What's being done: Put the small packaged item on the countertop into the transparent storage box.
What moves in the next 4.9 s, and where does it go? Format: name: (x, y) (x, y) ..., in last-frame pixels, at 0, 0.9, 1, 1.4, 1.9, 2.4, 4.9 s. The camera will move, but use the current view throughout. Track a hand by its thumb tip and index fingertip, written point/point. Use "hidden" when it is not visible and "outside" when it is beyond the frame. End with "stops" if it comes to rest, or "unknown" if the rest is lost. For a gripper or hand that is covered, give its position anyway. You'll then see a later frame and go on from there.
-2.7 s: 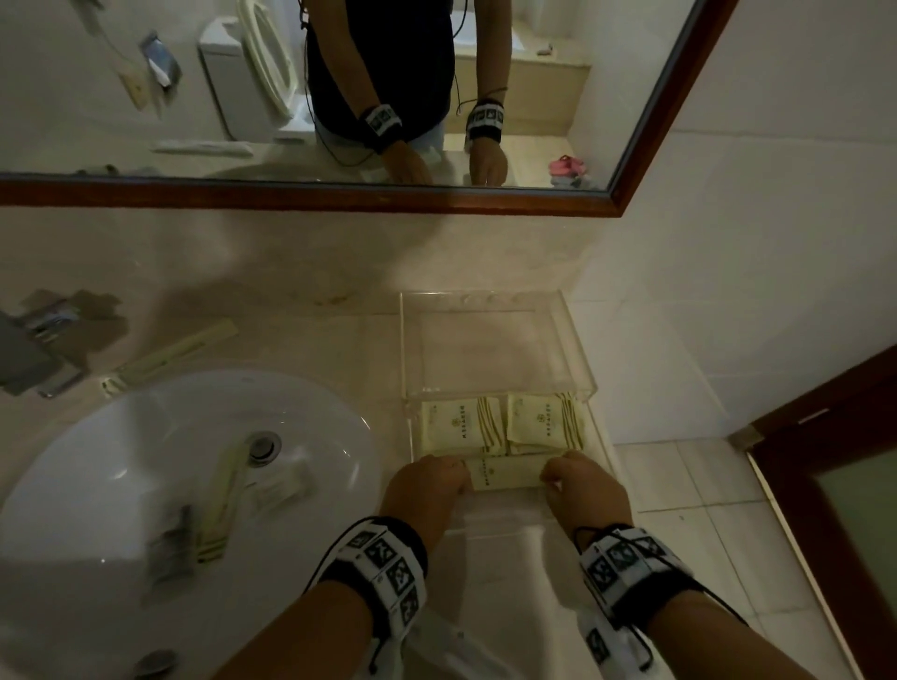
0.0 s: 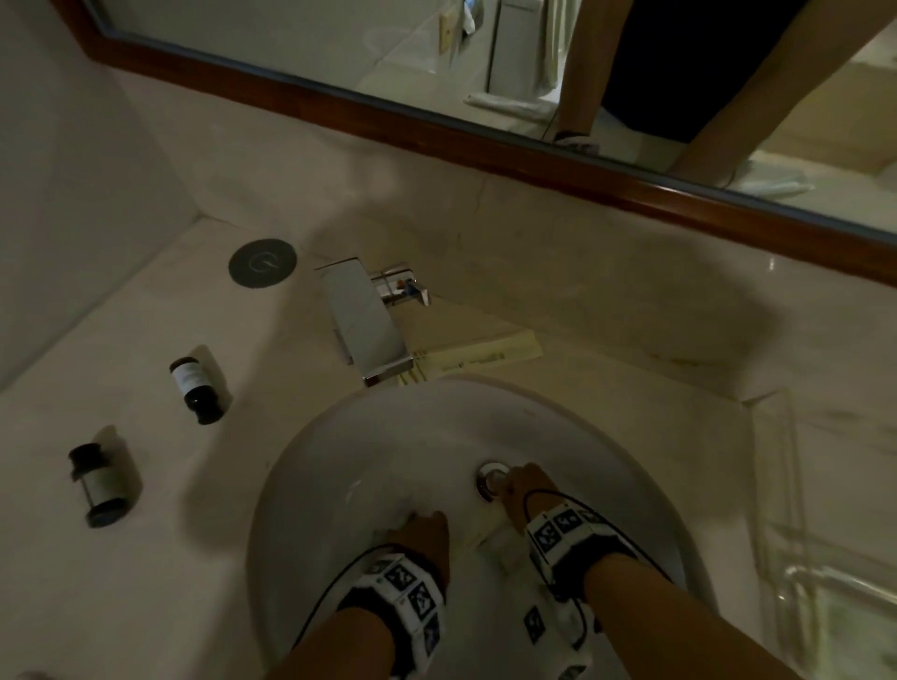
long yellow packet: (481, 530) (811, 637) outside outside outside outside hidden
left hand: (442, 548)/(430, 509) (669, 580)/(672, 569) (729, 609)/(749, 617) outside outside outside (402, 382)/(412, 392)
right hand: (509, 489)/(517, 479) outside outside outside outside outside (531, 349)/(541, 360)

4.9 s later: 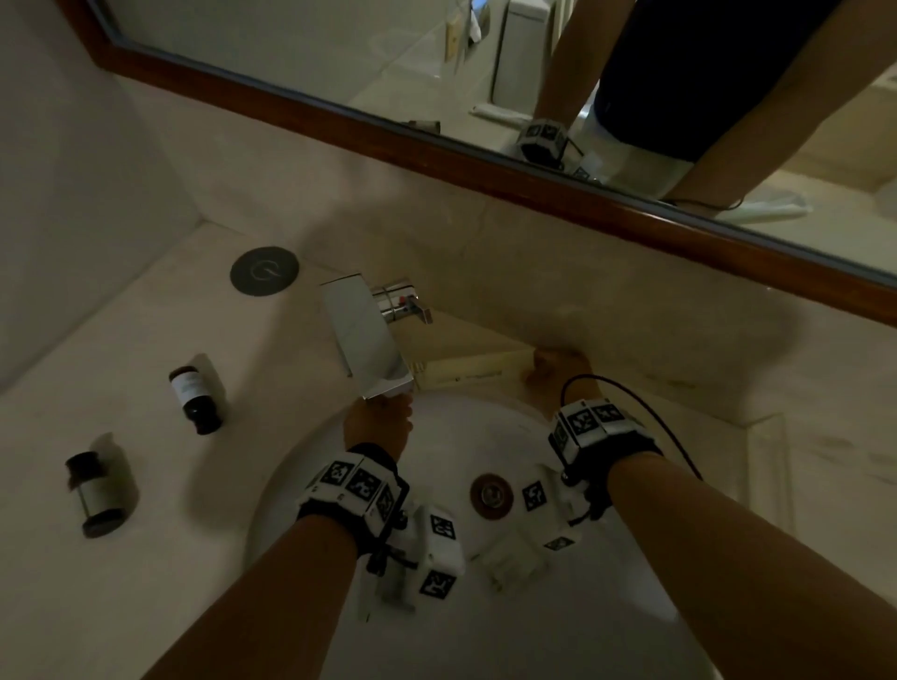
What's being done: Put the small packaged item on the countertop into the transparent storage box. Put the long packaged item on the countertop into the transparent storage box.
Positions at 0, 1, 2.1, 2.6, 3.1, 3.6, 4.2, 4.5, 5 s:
long yellow packet: (469, 370) (780, 614) outside stops
left hand: (401, 396)/(411, 405) (671, 602)/(659, 599) outside outside outside outside outside outside outside
right hand: (530, 365)/(540, 377) outside outside outside outside outside outside outside outside

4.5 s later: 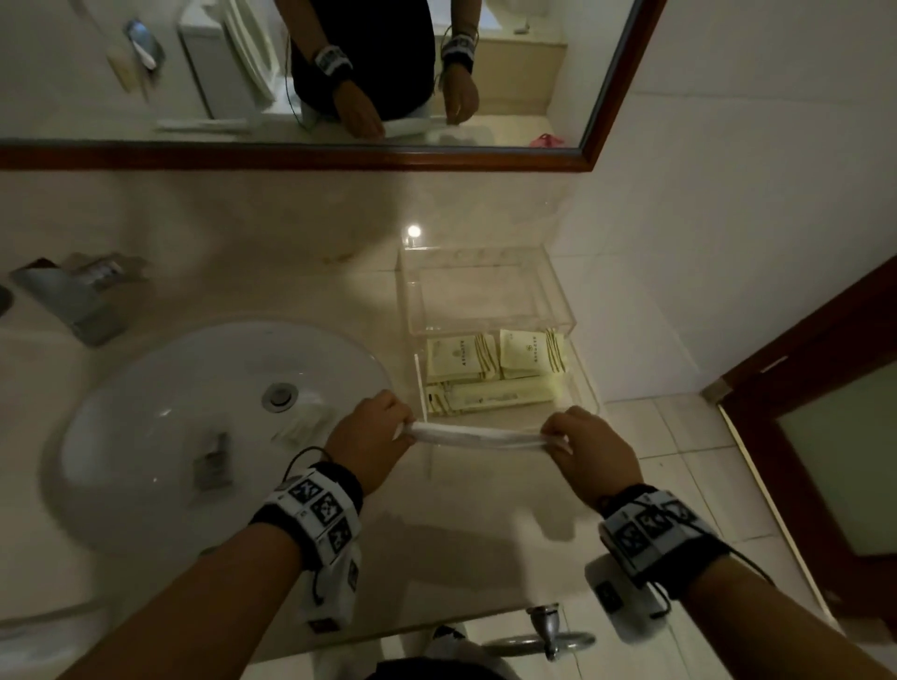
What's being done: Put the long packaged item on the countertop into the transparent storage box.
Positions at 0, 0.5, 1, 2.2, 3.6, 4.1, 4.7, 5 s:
long white packet: (482, 437) (502, 421) (501, 423) (519, 418) (519, 418) (519, 418) hidden hidden
long white packet: (42, 641) (42, 641) (42, 641) (42, 641) (138, 553) (345, 443) (503, 416) (506, 417)
left hand: (419, 426)/(414, 418) (453, 419)/(451, 412) (448, 416)/(454, 411) outside (31, 583)/(39, 567) (268, 447)/(272, 440) (441, 412)/(447, 407) (447, 417)/(452, 412)
right hand: (545, 436)/(542, 430) (566, 403)/(560, 397) (563, 409)/(562, 414) (163, 513)/(166, 520) (190, 532)/(189, 526) (408, 433)/(399, 428) (573, 406)/(559, 399) (567, 403)/(555, 395)

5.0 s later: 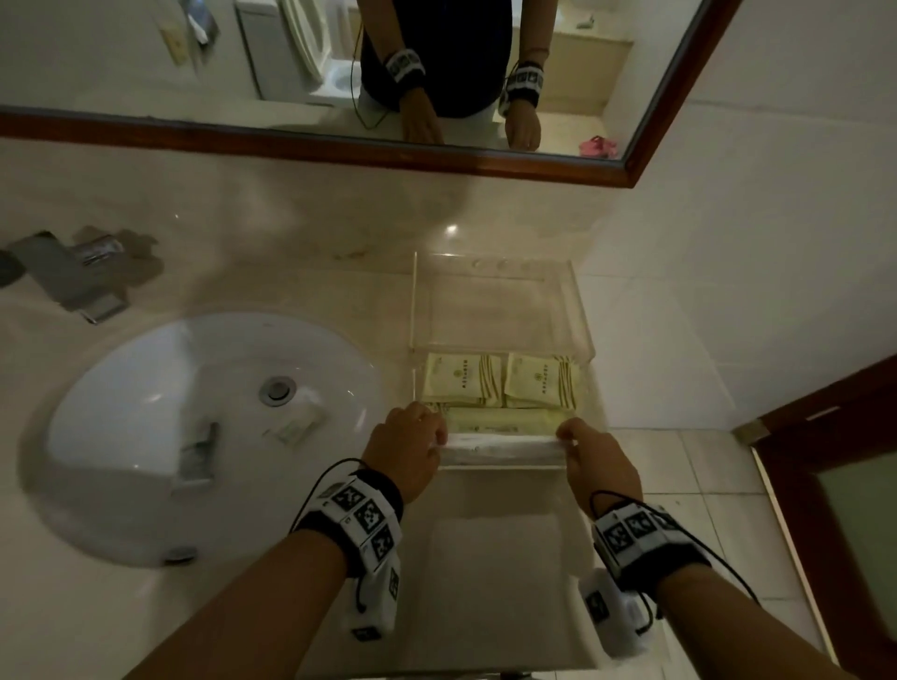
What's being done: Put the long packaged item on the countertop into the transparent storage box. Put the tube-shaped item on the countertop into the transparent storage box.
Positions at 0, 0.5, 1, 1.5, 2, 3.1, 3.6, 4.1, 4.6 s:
clear packet with dark razor: (196, 456) (196, 456) (196, 456) (196, 456) (196, 456) (196, 456) (196, 456) (208, 459) (219, 463)
left hand: (436, 444)/(443, 439) (442, 440)/(454, 439) (442, 449)/(464, 427) (470, 471)/(480, 436) (474, 465)/(471, 422) (48, 458)/(72, 437) (96, 452)/(108, 455) unknown
right hand: (571, 445)/(560, 433) (579, 456)/(561, 426) (581, 515)/(557, 469) (537, 465)/(544, 433) (528, 452)/(539, 417) (145, 439)/(165, 425) (206, 474)/(239, 458) unknown

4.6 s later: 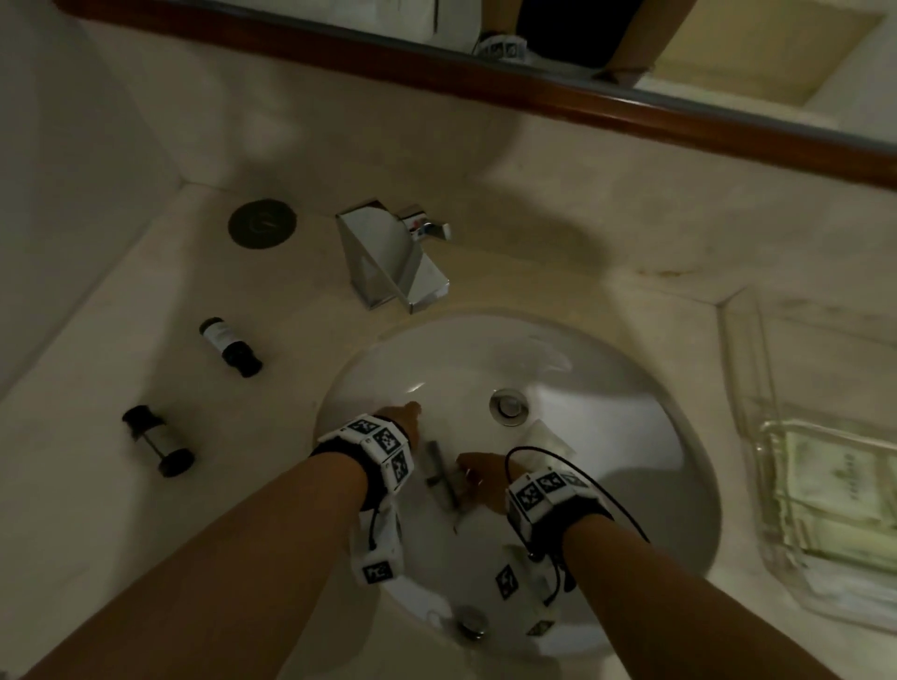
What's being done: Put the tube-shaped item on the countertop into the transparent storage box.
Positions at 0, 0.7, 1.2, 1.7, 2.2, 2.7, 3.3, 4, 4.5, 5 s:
clear packet with dark razor: (443, 477) (691, 479) (840, 529) (832, 538) (864, 545) stops
small clear packet with white contents: (547, 443) (547, 443) (547, 443) (547, 443) (547, 443) (547, 443) (547, 443) (547, 443) (547, 443) (529, 489)
left hand: (407, 434)/(402, 408) (635, 466)/(642, 458) (833, 518)/(832, 514) (821, 523)/(813, 505) outside outside (632, 500)/(600, 474) (504, 464)/(487, 442) (512, 475)/(491, 443) (501, 481)/(495, 454)
right hand: (459, 498)/(456, 486) (778, 483)/(816, 477) outside outside outside outside (734, 483)/(701, 464) (567, 454)/(555, 423) (548, 464)/(539, 423) (551, 474)/(542, 464)

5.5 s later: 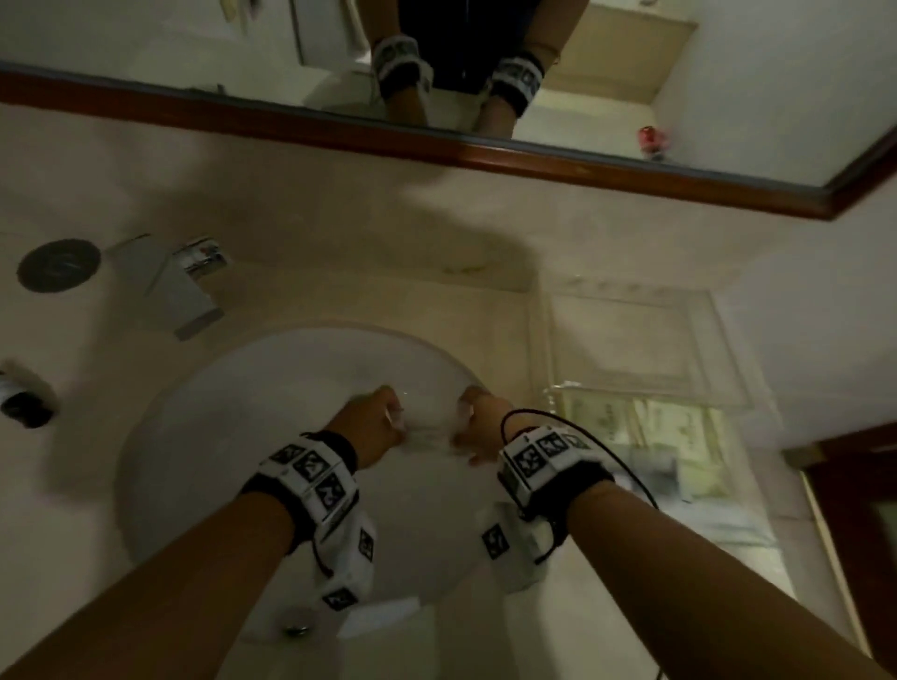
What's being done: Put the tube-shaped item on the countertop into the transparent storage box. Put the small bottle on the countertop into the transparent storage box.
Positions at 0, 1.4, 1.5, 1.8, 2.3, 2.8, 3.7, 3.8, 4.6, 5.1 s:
small clear packet with white contents: (430, 421) (711, 488) (712, 489) (701, 486) (684, 478) hidden hidden hidden hidden hidden
small dark bottle with white label: (10, 400) (10, 400) (10, 400) (10, 400) (10, 400) (10, 400) (10, 400) (10, 400) (20, 393) (86, 418)
left hand: (405, 432)/(392, 416) (690, 481)/(690, 472) (690, 480)/(690, 470) (703, 493)/(690, 501) (647, 500)/(637, 486) (560, 472)/(551, 450) outside outside outside outside
right hand: (448, 444)/(451, 417) (731, 489)/(720, 478) (729, 489)/(719, 478) (693, 490)/(699, 471) (695, 489)/(701, 476) (611, 440)/(609, 424) (47, 469)/(62, 440) (30, 463)/(45, 429) outside (78, 427)/(91, 411)

